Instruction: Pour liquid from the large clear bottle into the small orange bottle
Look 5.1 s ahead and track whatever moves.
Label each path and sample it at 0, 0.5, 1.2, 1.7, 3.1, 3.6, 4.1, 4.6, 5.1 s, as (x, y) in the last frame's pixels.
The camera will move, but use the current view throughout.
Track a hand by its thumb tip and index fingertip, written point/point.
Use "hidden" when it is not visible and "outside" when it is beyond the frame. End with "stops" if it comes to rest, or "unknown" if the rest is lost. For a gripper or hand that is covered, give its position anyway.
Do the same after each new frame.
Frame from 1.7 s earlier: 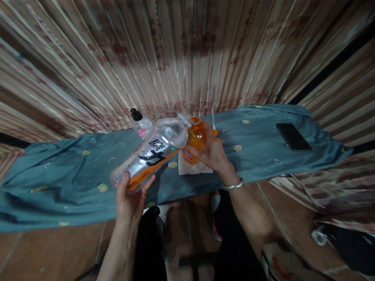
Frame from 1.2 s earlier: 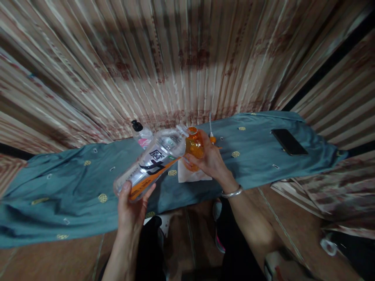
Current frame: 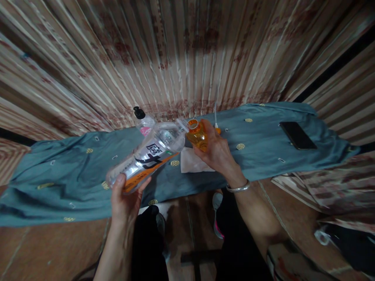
large clear bottle with silver and orange label: (147, 158) (147, 156) (145, 157) (145, 156) (151, 154) (152, 155) (153, 156) (156, 156) (156, 157)
right hand: (196, 145)/(199, 117) (197, 145)/(200, 117) (198, 145)/(201, 116) (197, 145)/(201, 116) (198, 144)/(202, 120) (199, 144)/(203, 119) stops

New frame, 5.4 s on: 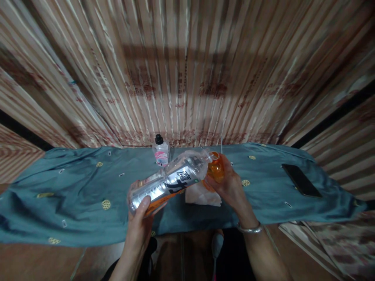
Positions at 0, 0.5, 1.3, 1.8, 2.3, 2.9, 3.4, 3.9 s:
large clear bottle with silver and orange label: (169, 182) (170, 181) (168, 184) (164, 184) (156, 185) (160, 183) stops
left hand: (149, 191)/(139, 181) (149, 191)/(139, 179) (148, 194)/(136, 180) (145, 194)/(136, 180) (139, 192)/(138, 181) (145, 190)/(141, 181) (144, 190)/(140, 181) (147, 193)/(140, 179)

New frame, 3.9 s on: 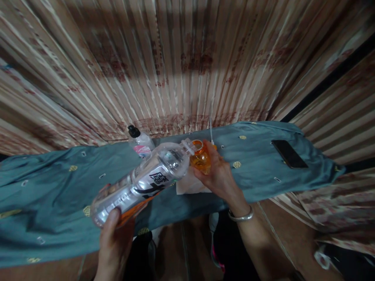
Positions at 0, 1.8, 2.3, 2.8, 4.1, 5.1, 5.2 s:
large clear bottle with silver and orange label: (144, 184) (148, 183) (147, 184) (148, 183) (144, 191) stops
left hand: (120, 203)/(116, 184) (119, 204)/(111, 186) (116, 206)/(115, 188) (115, 206)/(114, 189) (113, 216)/(115, 195) (104, 227)/(114, 206) (101, 227)/(114, 205)

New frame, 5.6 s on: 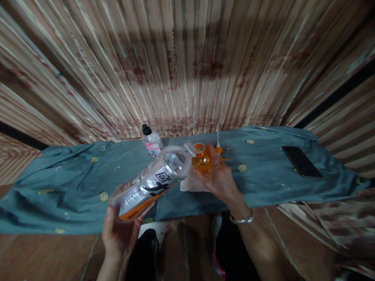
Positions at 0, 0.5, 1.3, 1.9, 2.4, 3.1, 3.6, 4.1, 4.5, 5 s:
large clear bottle with silver and orange label: (152, 183) (150, 185) (148, 185) (148, 186) (148, 186) (148, 187) (151, 186) (153, 186) (157, 183) (164, 178)
small orange bottle: (202, 161) (201, 162) (199, 163) (199, 163) (199, 163) (202, 164) (203, 164) (205, 163) (208, 163) (211, 161)
left hand: (114, 199)/(128, 186) (119, 198)/(126, 186) (118, 197)/(124, 186) (116, 197)/(123, 187) (119, 197)/(123, 187) (117, 201)/(121, 187) (120, 203)/(119, 187) (122, 202)/(120, 186) (125, 201)/(123, 183) (134, 196)/(127, 179)
right hand: (196, 167)/(207, 143) (194, 170)/(204, 145) (191, 174)/(200, 144) (190, 173)/(199, 145) (191, 173)/(199, 145) (194, 173)/(202, 146) (194, 173)/(203, 147) (193, 172)/(204, 147) (195, 170)/(206, 146) (199, 167)/(211, 143)

